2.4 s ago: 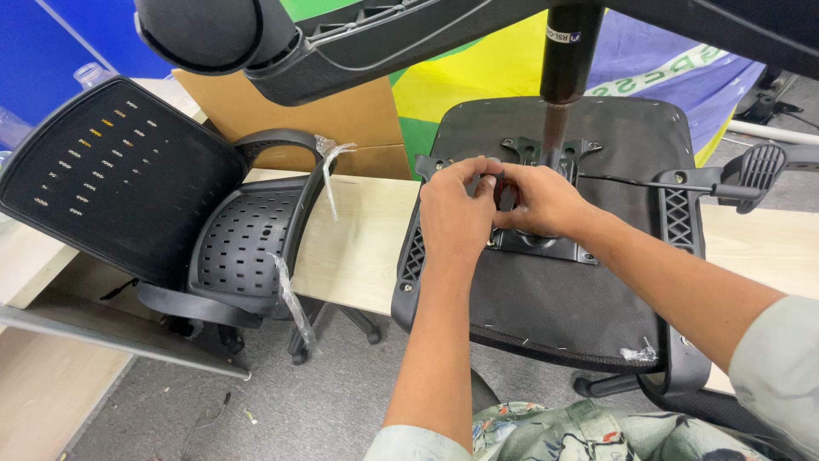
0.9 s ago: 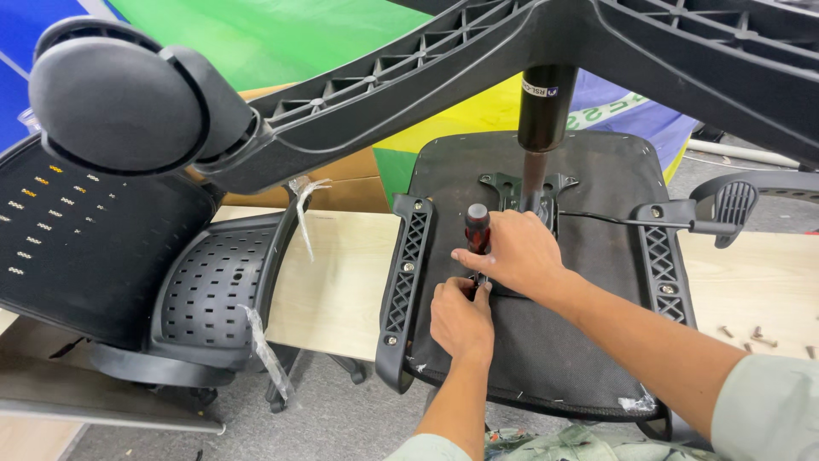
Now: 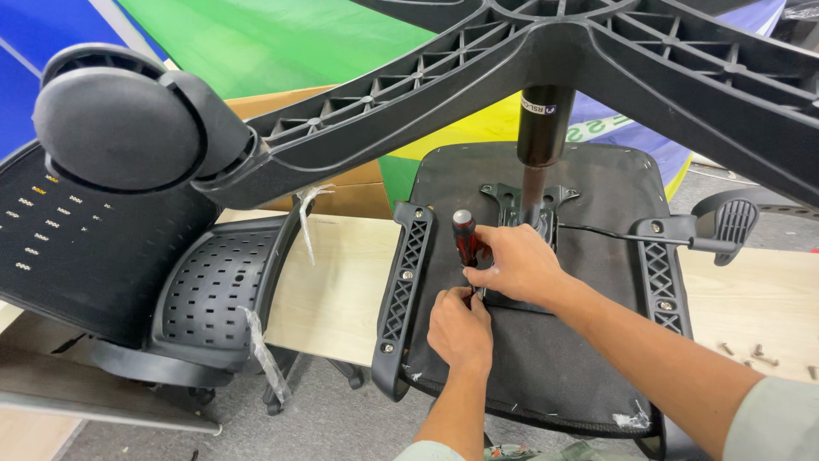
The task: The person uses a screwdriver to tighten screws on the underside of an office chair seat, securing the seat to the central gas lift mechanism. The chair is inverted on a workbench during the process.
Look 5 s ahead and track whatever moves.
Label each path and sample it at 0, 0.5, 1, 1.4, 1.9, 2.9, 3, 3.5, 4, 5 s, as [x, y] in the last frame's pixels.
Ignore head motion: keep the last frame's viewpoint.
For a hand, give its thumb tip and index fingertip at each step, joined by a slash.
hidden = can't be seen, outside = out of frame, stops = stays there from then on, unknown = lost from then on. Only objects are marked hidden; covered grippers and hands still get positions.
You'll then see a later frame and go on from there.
red and black screwdriver: [467, 246] [466, 246] [480, 257] [477, 244] [473, 247] [470, 241] [471, 241] [466, 242] [466, 241] [476, 240]
right hand: [466, 273]/[475, 251] [459, 277]/[482, 261] [471, 278]/[458, 255] [474, 263]/[471, 207] [480, 269]/[468, 207] [473, 271]/[471, 198] [472, 271]/[471, 198] [475, 272]/[471, 196] [469, 270]/[473, 198] [466, 264]/[477, 200]

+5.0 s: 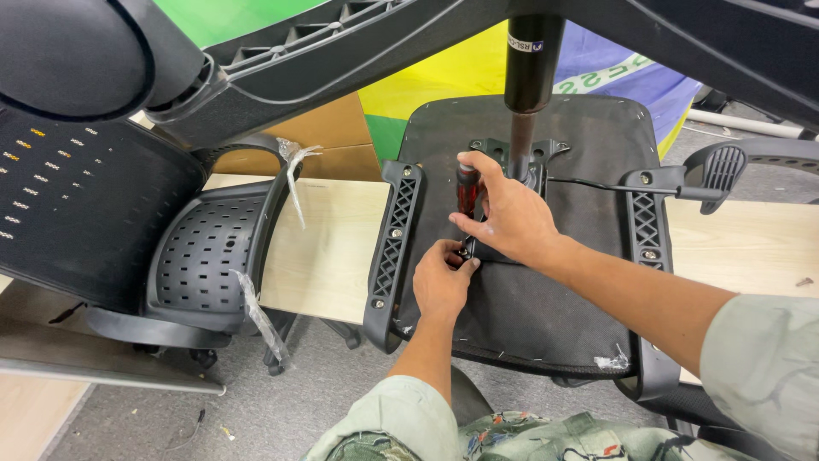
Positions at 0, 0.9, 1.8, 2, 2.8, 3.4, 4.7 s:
left hand: [476, 264]/[459, 249] [476, 267]/[456, 260] [477, 266]/[457, 260] [477, 265]/[455, 260] [479, 264]/[456, 259] [479, 264]/[456, 260] [479, 263]/[452, 230]
right hand: [458, 223]/[469, 156] [459, 222]/[466, 160] [461, 222]/[463, 161] [457, 218]/[465, 164] [456, 194]/[447, 169] [463, 183]/[490, 175] [477, 210]/[459, 197]

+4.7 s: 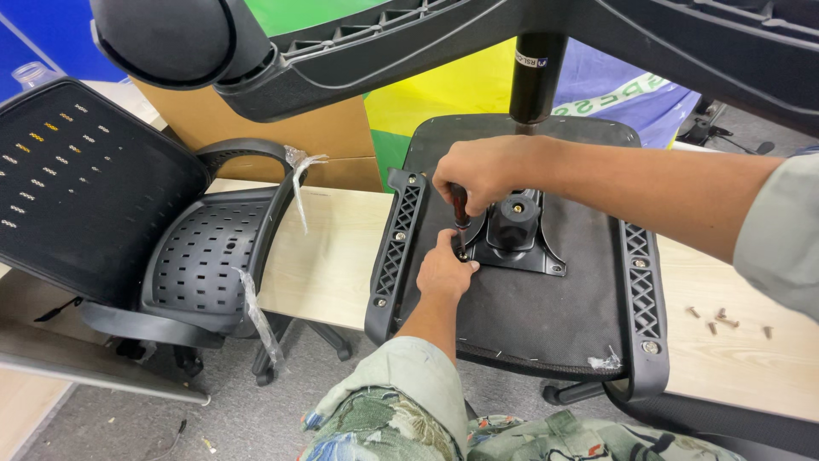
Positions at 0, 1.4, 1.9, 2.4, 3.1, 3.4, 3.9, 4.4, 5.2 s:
red and black screwdriver: [459, 210] [462, 225] [462, 232] [462, 231] [466, 225] [465, 227] [463, 229] [459, 235] [460, 241]
left hand: [475, 266]/[450, 234] [474, 270]/[445, 255] [473, 270]/[445, 255] [473, 270]/[445, 255] [471, 269]/[448, 258] [471, 278]/[443, 249] [470, 276]/[452, 247] [470, 280]/[451, 251] [482, 279]/[446, 258]
right hand: [477, 211]/[460, 199] [465, 224]/[474, 222] [478, 224]/[480, 216] [471, 228]/[474, 218] [465, 221]/[472, 220] [480, 226]/[471, 208] [476, 229]/[472, 219] [482, 234]/[477, 223] [469, 230]/[466, 222]

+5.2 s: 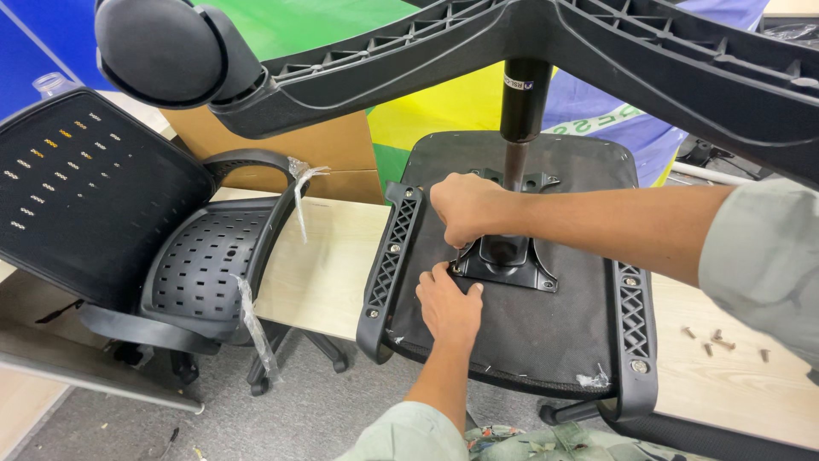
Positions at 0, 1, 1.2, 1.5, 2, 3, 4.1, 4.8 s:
left hand: [479, 288]/[444, 266] [507, 302]/[447, 275] [508, 303]/[447, 276] [508, 302]/[448, 276] [510, 306]/[449, 277] [509, 302]/[446, 274] [512, 307]/[450, 278] [412, 331]/[417, 363]
right hand: [467, 239]/[465, 231] [470, 230]/[456, 235] [469, 234]/[459, 232] [467, 238]/[458, 234] [461, 237]/[467, 227] [455, 238]/[445, 235] [470, 233]/[465, 230] [467, 242]/[459, 235]

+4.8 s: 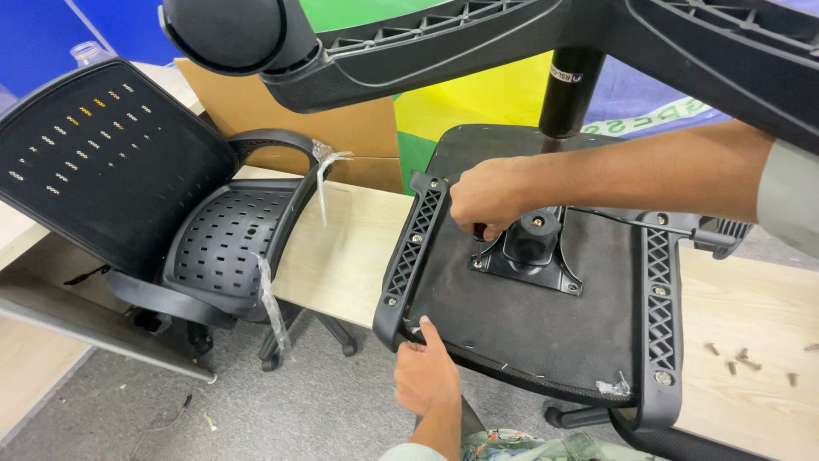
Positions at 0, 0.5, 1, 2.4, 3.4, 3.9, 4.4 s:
red and black screwdriver: [479, 230] [477, 235] [481, 230] [511, 279] [552, 371] [552, 380] [572, 406]
metal screw: [477, 264] [473, 264] [474, 267] [464, 279] stops
left hand: [427, 324]/[430, 357] [429, 317]/[458, 349] [428, 318]/[457, 353] [478, 412]/[463, 439] outside/[434, 455] [493, 434]/[447, 388] [563, 422]/[524, 359]
right hand: [493, 238]/[485, 231] [484, 234]/[479, 226] [480, 233]/[489, 221] [523, 295]/[524, 280] [558, 401]/[565, 381] [564, 415]/[568, 390] [584, 430]/[584, 401]

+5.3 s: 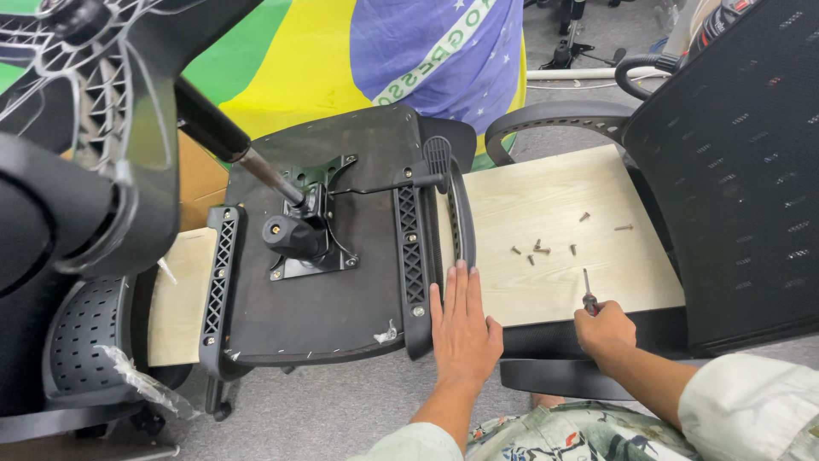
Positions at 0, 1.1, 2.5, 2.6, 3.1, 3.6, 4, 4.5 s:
red and black screwdriver: [590, 300] [574, 285] [564, 289] [558, 289] [548, 301] [515, 245] [496, 228] [454, 242]
metal screw: [572, 250] [572, 250] [522, 254] [512, 252] [456, 259] [399, 266] [400, 260] [390, 261]
left hand: [487, 319]/[471, 272] [489, 348]/[482, 350] [490, 275]/[492, 288] [484, 265]/[488, 283] [463, 247]/[474, 254] [399, 261]/[387, 259] [411, 258]/[399, 251] [401, 264]/[393, 257]
right hand: [581, 314]/[595, 312] [575, 306]/[586, 300] [596, 303]/[581, 304] [595, 303]/[575, 305] [586, 308]/[564, 309] [549, 256]/[527, 258] [518, 240]/[513, 240] [468, 251]/[471, 244]

